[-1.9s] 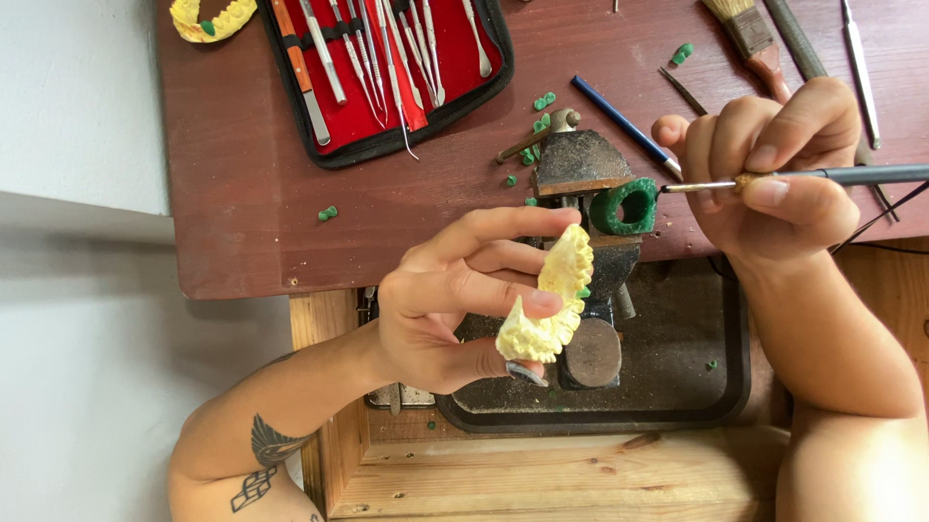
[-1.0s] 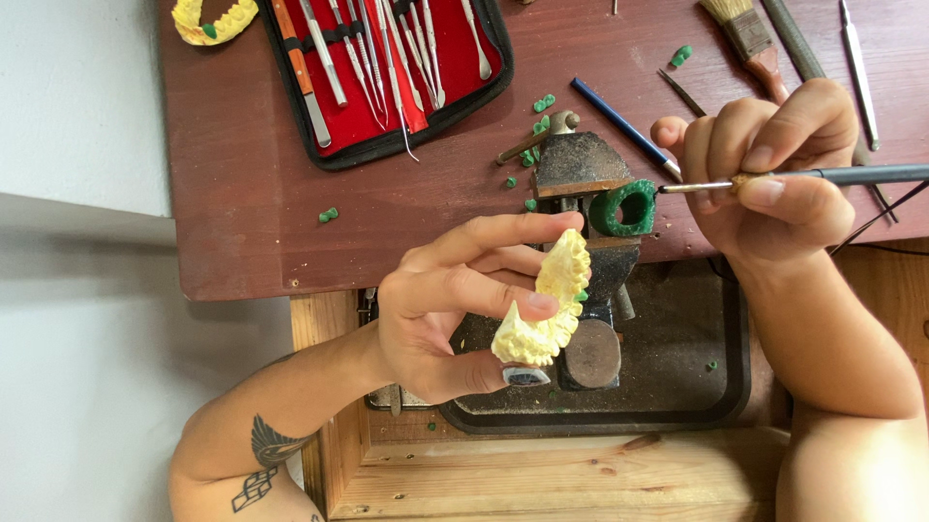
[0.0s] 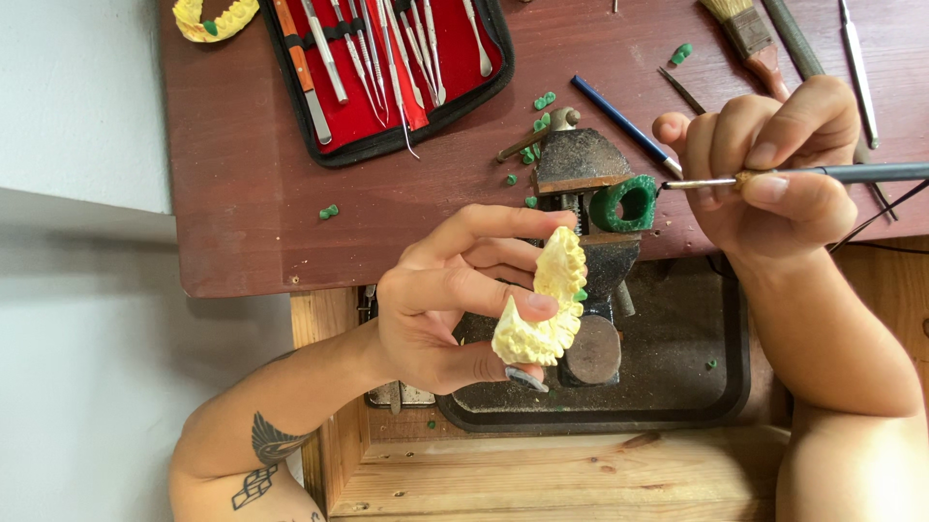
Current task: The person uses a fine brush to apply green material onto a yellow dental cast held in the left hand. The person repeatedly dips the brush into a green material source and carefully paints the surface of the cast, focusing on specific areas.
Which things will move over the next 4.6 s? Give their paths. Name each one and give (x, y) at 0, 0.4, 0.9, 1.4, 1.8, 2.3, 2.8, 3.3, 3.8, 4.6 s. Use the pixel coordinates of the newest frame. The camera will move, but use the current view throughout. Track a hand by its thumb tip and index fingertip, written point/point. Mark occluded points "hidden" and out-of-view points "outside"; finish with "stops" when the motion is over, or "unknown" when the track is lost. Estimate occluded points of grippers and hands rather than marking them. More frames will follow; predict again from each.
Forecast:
fine-tipped brush-like wax pen with dark handle: (795, 177) (795, 176) (797, 176) (752, 333) (743, 325) stops
left hand: (532, 370)/(543, 310) (530, 370)/(541, 313) (519, 365)/(538, 308) (519, 383)/(515, 244) (542, 375)/(507, 258) stops
right hand: (755, 189)/(769, 159) (755, 187)/(769, 161) (758, 186)/(773, 160) (698, 334)/(726, 325) (689, 325)/(717, 313) (680, 331)/(714, 316) (679, 331)/(715, 316) stops

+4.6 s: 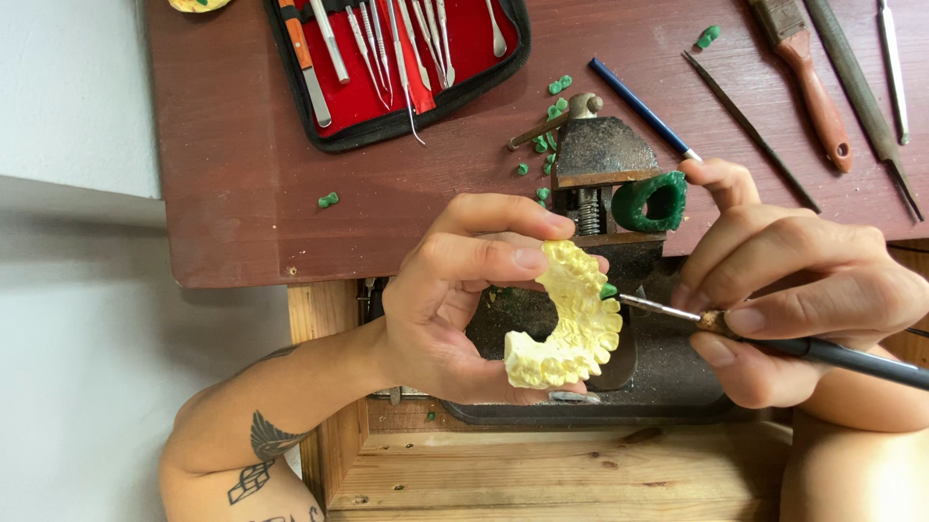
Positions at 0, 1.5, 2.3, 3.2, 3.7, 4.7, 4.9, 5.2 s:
fine-tipped brush-like wax pen with dark handle: (769, 338) (779, 338) (771, 336) (781, 333) (794, 321) (774, 335) stops
left hand: (561, 387)/(528, 262) (557, 391)/(528, 264) (556, 386)/(529, 265) (565, 391)/(528, 264) (567, 404)/(547, 253) (546, 382)/(559, 230) stops
right hand: (701, 334)/(750, 325) (708, 334)/(759, 325) (708, 328)/(749, 319) (715, 326)/(749, 321) (749, 326)/(789, 307) (707, 332)/(743, 322) (705, 335)/(736, 325) (714, 324)/(751, 311)

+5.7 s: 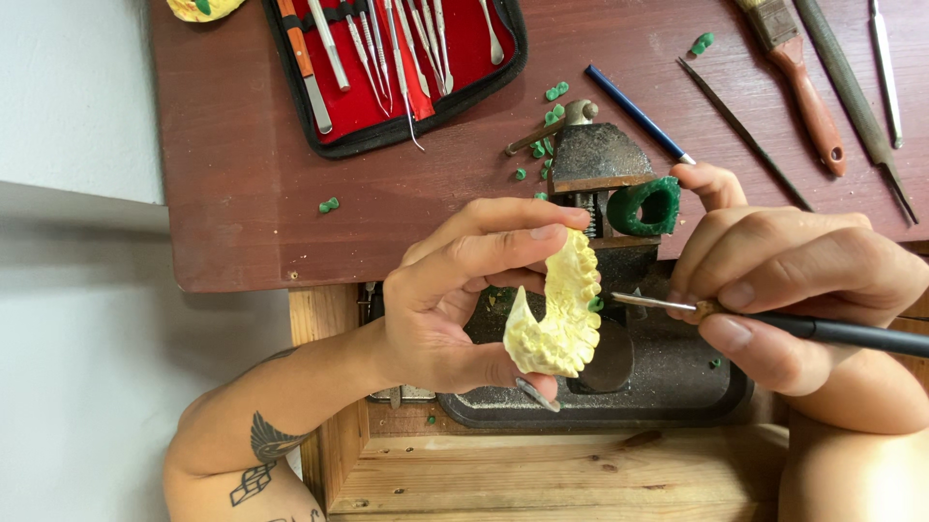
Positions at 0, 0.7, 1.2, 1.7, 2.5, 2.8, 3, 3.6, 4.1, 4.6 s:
yellow dental cast: (563, 313) (564, 314) (564, 315) (543, 295) (552, 304) (534, 302) (544, 299) (553, 307) (553, 305) (554, 286)
fine-tipped brush-like wax pen with dark handle: (769, 320) (769, 324) (769, 327) (828, 198) (817, 183) stops
left hand: (543, 387)/(551, 237) (544, 388)/(551, 237) (544, 388)/(551, 237) (506, 340)/(544, 284) (546, 378)/(545, 279) (535, 369)/(556, 290) (529, 360)/(561, 282) (549, 369)/(558, 296) (547, 369)/(554, 291) (528, 339)/(555, 270)
right hand: (719, 332)/(744, 309) (715, 330)/(744, 313) (704, 327)/(742, 310) (811, 207)/(833, 175) (790, 198)/(806, 160) (785, 201)/(804, 166) stops

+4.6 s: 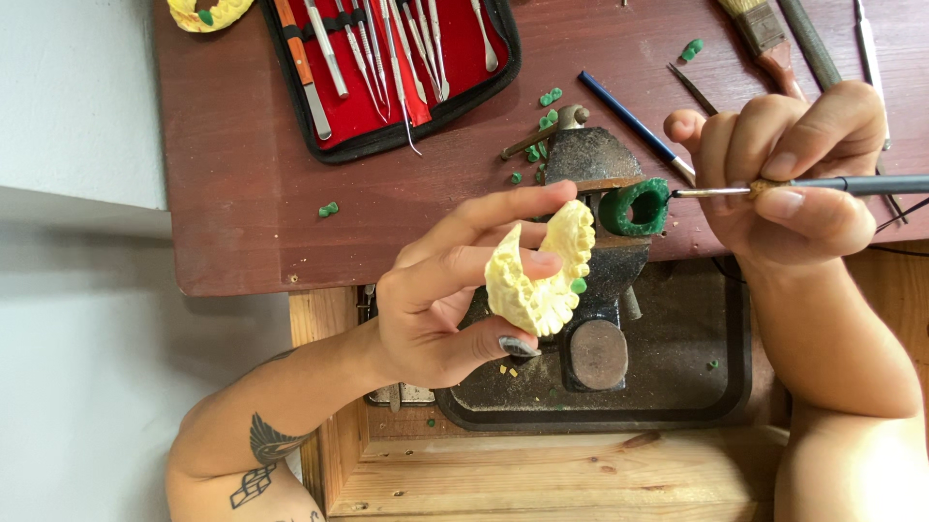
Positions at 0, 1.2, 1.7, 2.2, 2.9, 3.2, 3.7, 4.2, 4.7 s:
yellow dental cast: (547, 283) (550, 285) (550, 287) (551, 288) (551, 289) (551, 288) (551, 289) (557, 303) (562, 310)
fine-tipped brush-like wax pen with dark handle: (803, 187) (803, 186) (802, 186) (803, 188) (805, 189) (805, 189) (805, 190) (779, 334) (765, 340)
left hand: (523, 335)/(548, 267) (525, 338)/(548, 266) (529, 342)/(548, 273) (531, 341)/(547, 273) (534, 342)/(546, 278) (538, 343)/(546, 275) (529, 343)/(544, 276) (523, 361)/(547, 298) (560, 378)/(553, 309)
right hand: (771, 202)/(792, 167) (767, 202)/(792, 167) (769, 202)/(791, 168) (769, 204)/(794, 169) (770, 205)/(793, 171) (772, 205)/(795, 171) (770, 204)/(796, 172) (729, 342)/(770, 318) (712, 344)/(736, 332)

